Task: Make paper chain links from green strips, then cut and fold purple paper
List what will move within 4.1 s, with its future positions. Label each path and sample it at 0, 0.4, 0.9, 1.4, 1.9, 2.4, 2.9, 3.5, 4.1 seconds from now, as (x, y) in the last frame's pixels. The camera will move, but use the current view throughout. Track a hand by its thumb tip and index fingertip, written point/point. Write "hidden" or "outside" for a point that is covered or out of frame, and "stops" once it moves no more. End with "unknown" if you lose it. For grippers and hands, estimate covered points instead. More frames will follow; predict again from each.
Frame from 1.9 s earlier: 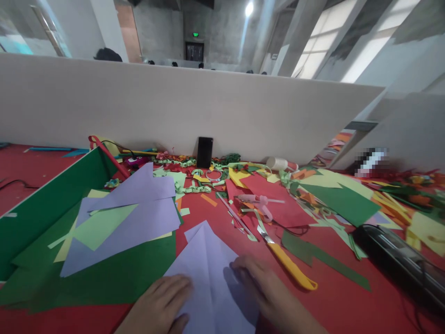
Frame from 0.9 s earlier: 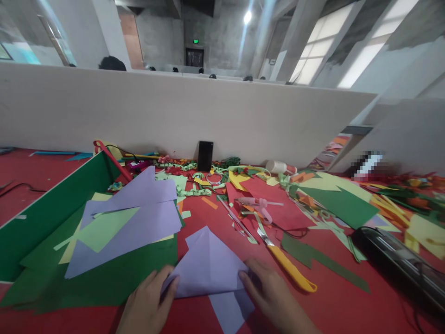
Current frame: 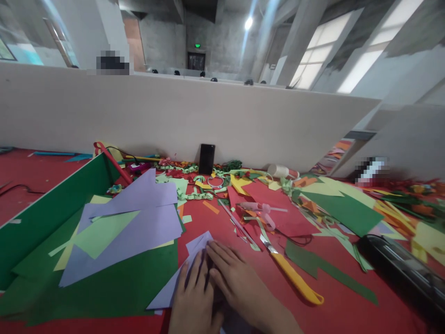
purple square origami paper: (207, 280) (208, 280) (208, 276) (209, 277) (210, 273) (210, 271) (214, 273) (214, 272) (202, 271)
left hand: (220, 298)/(217, 266) (203, 318)/(202, 283) outside/(171, 308) (166, 320)/(182, 300) (170, 306)/(183, 294) (176, 303)/(180, 291) (172, 304)/(181, 299) (157, 312)/(171, 304) (125, 313)/(148, 303)
right hand: (211, 272)/(204, 249) (206, 277)/(202, 246) (198, 300)/(190, 264) (211, 313)/(198, 298) (212, 305)/(199, 295) (198, 303)/(191, 296) (200, 298)/(192, 300) (193, 298)/(186, 302) (225, 297)/(211, 288)

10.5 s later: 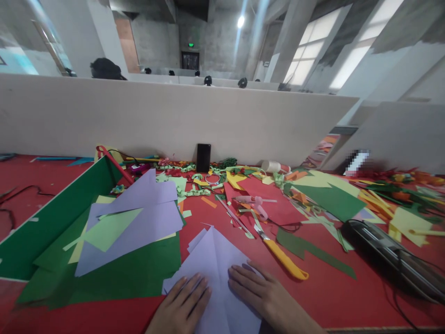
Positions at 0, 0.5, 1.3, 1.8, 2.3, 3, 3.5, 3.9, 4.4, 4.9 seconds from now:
purple square origami paper: (218, 284) (222, 291) (215, 275) (216, 274) (215, 275) (214, 273) (214, 274) (212, 274) (214, 275) (217, 268)
left hand: (191, 302)/(210, 290) (189, 310)/(207, 303) (226, 291)/(223, 265) (230, 295)/(223, 268) (222, 288)/(222, 266) (225, 288)/(221, 264) (220, 291)/(219, 267) (205, 312)/(207, 283) (193, 320)/(195, 290) (190, 324)/(188, 289)
right hand: (243, 295)/(224, 284) (255, 302)/(239, 293) (229, 275)/(221, 257) (220, 266)/(216, 245) (218, 262)/(211, 245) (218, 261)/(210, 244) (219, 263)/(210, 245) (220, 264)/(211, 244) (219, 281)/(212, 252) (200, 328)/(197, 292)

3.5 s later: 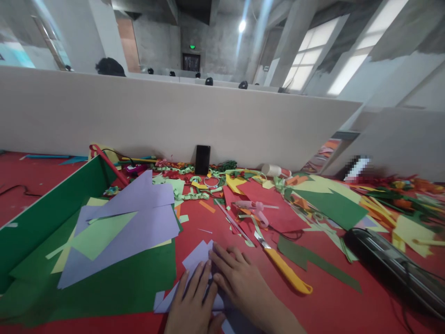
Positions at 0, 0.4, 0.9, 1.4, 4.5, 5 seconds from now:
left hand: (218, 305)/(217, 278) (201, 330)/(204, 296) outside/(190, 305) outside/(183, 303) unknown
right hand: (217, 274)/(208, 254) (218, 275)/(209, 253) (217, 294)/(210, 263) outside/(193, 308) (218, 259)/(214, 244) outside

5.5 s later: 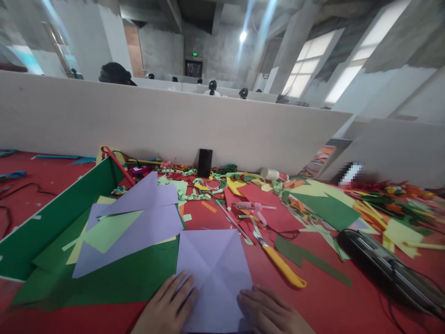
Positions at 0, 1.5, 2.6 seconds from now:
purple square origami paper: (213, 277) (208, 263) (203, 258)
left hand: (182, 307)/(197, 290) (180, 281)/(188, 275) (174, 259)/(172, 262)
right hand: (251, 324)/(234, 306) (242, 292)/(229, 268) (225, 253)/(226, 243)

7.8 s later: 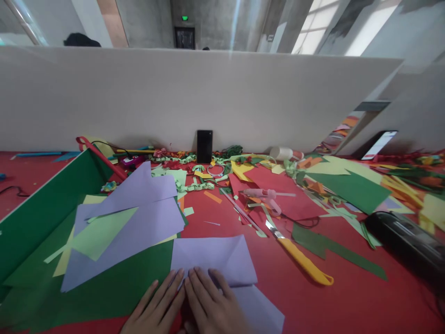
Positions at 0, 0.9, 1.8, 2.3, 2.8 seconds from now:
purple square origami paper: (213, 263) (211, 267) (209, 259) (198, 273) (228, 286)
left hand: (173, 308)/(185, 284) (170, 302)/(179, 287) (174, 263)/(182, 242) unknown
right hand: (187, 309)/(188, 283) (271, 301)/(256, 279) (200, 255)/(197, 250) (214, 306)/(199, 295) unknown

